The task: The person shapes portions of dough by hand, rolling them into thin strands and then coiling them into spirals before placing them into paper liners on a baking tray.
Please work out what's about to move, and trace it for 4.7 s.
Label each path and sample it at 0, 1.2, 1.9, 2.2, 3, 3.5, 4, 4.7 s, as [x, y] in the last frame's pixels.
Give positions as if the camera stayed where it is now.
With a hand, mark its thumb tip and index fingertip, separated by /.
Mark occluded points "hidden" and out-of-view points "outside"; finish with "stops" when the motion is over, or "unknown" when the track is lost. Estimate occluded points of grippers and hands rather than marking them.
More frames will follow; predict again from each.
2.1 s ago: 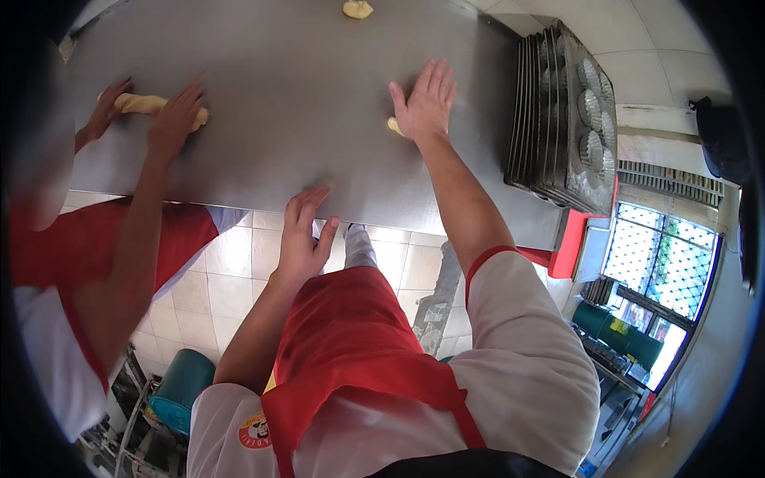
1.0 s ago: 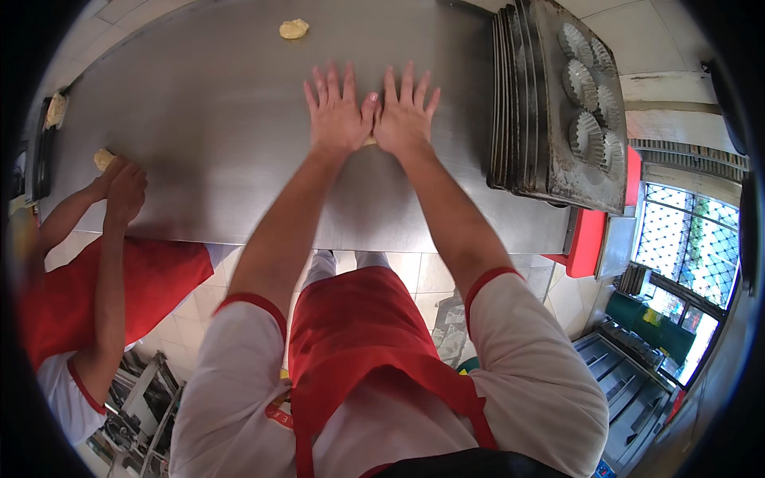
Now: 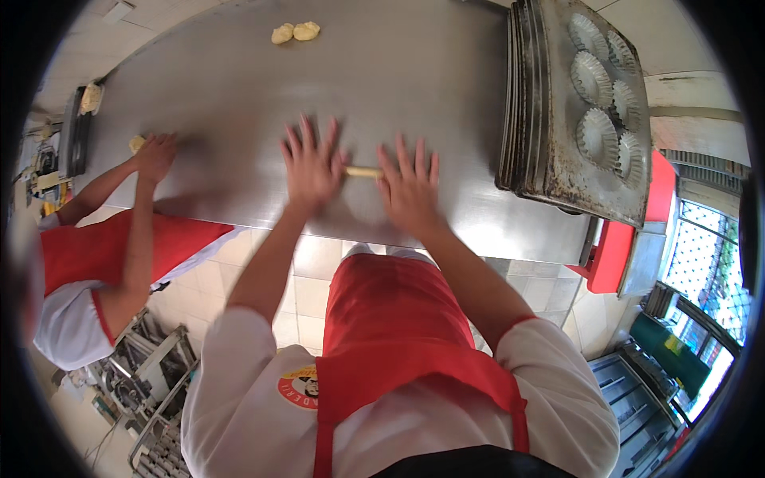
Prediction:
yellow dough piece: [362, 172] [391, 281] [513, 202] [586, 140] [593, 153] stops
yellow dough piece: [306, 31] [306, 31] [306, 31] [306, 31] [330, 42] [343, 221] [357, 170] [364, 207]
left hand: [343, 153]/[330, 119] [380, 288]/[373, 275] [511, 208]/[519, 184] [420, 61]/[415, 36] [332, 51]/[338, 28] [307, 215]/[303, 192] [328, 221]/[329, 194] [374, 223]/[374, 187]
right hand: [383, 179]/[384, 147] [411, 339]/[406, 331] [533, 231]/[534, 204] [609, 147]/[604, 132] [433, 196]/[442, 172] [344, 232]/[349, 202] [341, 171]/[368, 139] [378, 226]/[385, 190]

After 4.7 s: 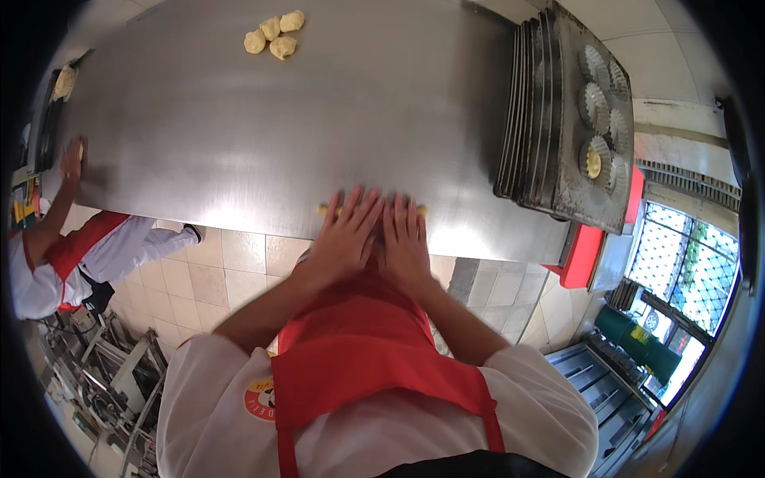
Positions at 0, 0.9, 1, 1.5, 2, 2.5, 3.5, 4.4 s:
yellow dough piece: [372, 210] [402, 169] [400, 179] [395, 244] [433, 348] [470, 292] [475, 273] [606, 195]
yellow dough piece: [282, 47] [282, 47] [282, 47] [282, 47] [282, 47] [282, 47] [282, 47] [306, 56]
left hand: [378, 225]/[380, 189] [386, 159]/[380, 128] [387, 172]/[386, 142] [364, 219]/[362, 210] [443, 296]/[440, 276] [443, 312]/[448, 295] [475, 268]/[485, 246] [320, 66]/[295, 58]
right hand: [380, 229]/[389, 192] [427, 142]/[439, 116] [426, 160]/[432, 134] [429, 281]/[429, 275] [467, 355]/[466, 351] [554, 293]/[555, 287] [504, 273]/[503, 256] [612, 196]/[614, 185]

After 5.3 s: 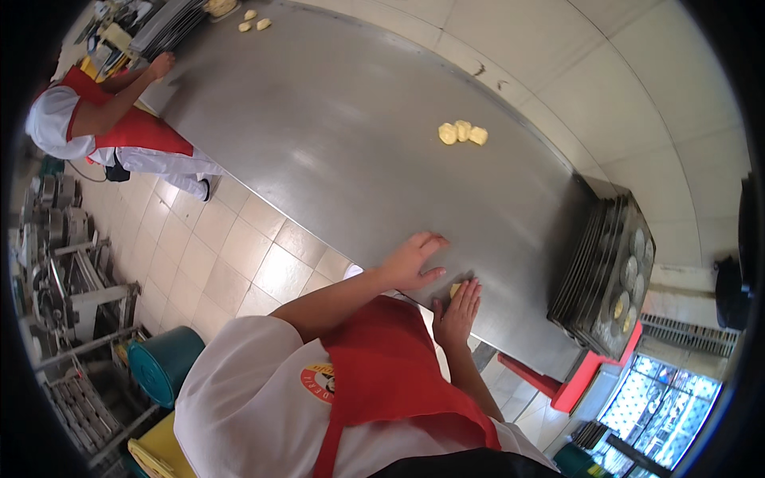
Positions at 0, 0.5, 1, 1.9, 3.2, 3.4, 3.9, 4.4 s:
yellow dough piece: [457, 289] [470, 279] [479, 268] [484, 248] [482, 362] [493, 361] [592, 316] [626, 277]
left hand: [442, 271]/[447, 243] [429, 258]/[432, 231] [467, 310]/[484, 281] [489, 209]/[490, 177] [483, 349]/[486, 344] [496, 349]/[499, 346] [602, 324]/[606, 296] [478, 147]/[489, 125]
right hand: [445, 297]/[473, 277] [444, 287]/[478, 265] [463, 264]/[492, 248] [508, 244]/[529, 228] [475, 393]/[475, 384] [513, 360]/[515, 351] [599, 325]/[600, 313] [632, 279]/[632, 271]

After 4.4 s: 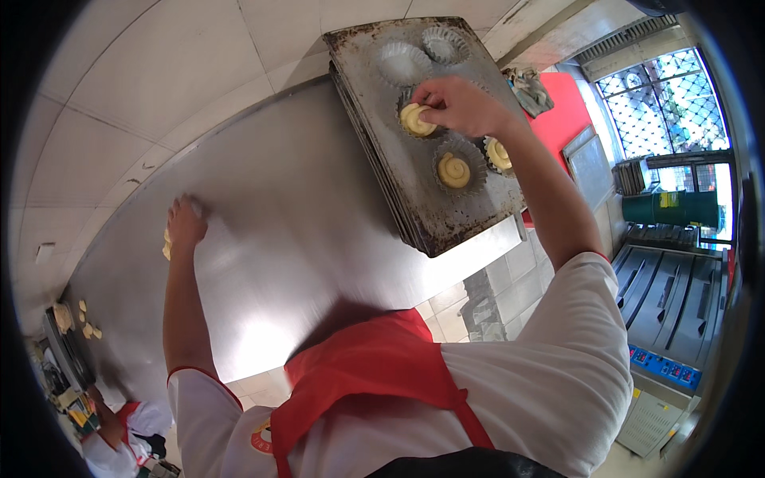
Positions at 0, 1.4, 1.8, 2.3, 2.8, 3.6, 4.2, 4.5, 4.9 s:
yellow dough piece: hidden [258, 252] [270, 300] [295, 311] [297, 314] [314, 400] [418, 193] [479, 105] [473, 107]
yellow dough piece: [167, 251] [167, 251] [167, 251] [167, 251] [167, 251] [167, 251] [167, 251] [172, 254] [200, 269]
left hand: [199, 216]/[186, 193] [261, 343]/[239, 325] [275, 272]/[252, 252] [294, 317]/[269, 297] [287, 340]/[272, 322] [317, 380]/[310, 375] [297, 235]/[270, 198] [180, 247]/[162, 241] [207, 267]/[200, 259]
right hand: [425, 114]/[420, 102] [254, 242]/[265, 206] [284, 277]/[283, 245] [314, 305]/[303, 278] [338, 303]/[322, 286] [324, 403]/[319, 397] [432, 197]/[432, 168] [483, 102]/[481, 89] [341, 237]/[339, 208]

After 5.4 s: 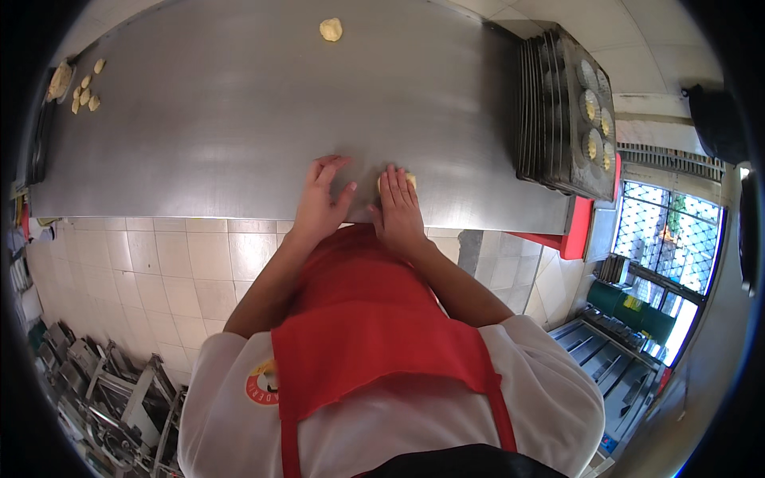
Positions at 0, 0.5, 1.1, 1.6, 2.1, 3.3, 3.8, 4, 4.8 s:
yellow dough piece: [397, 183] [397, 157] [406, 167] [403, 153] [414, 242] [555, 148] [582, 77] [586, 81] [589, 78]
yellow dough piece: [331, 29] [331, 29] [331, 29] [331, 29] [331, 29] [331, 29] [322, 29] [319, 29] [383, 171]
left hand: [354, 186]/[351, 159] [432, 197]/[434, 160] [394, 193]/[393, 156] [383, 171]/[384, 136] [401, 195]/[396, 178] [565, 152]/[559, 139] [359, 28]/[337, 11] [325, 35]/[306, 24] [336, 189]/[324, 158]
right hand: [375, 198]/[392, 164] [381, 165]/[408, 133] [421, 192]/[428, 157] [430, 166]/[435, 137] [468, 237]/[464, 228] [573, 160]/[567, 145] [591, 76]/[586, 66] [594, 81]/[595, 70] [356, 171]/[374, 134]

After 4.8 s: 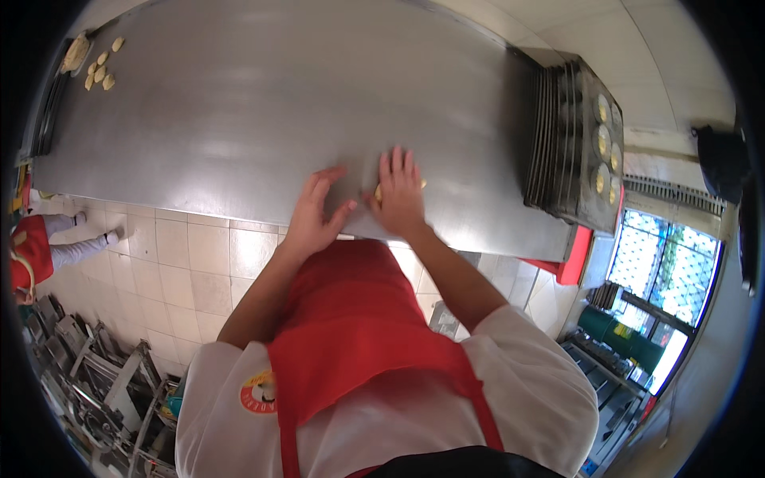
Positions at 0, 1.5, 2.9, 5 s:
yellow dough piece: [399, 188] [390, 171] [530, 221] [629, 139]
left hand: [354, 203]/[345, 170] [386, 192]/[383, 158] [534, 216]/[536, 208] [535, 134]/[527, 116]
right hand: [372, 185]/[393, 150] [423, 174]/[426, 144] [556, 219]/[546, 207] [528, 322]/[525, 320]

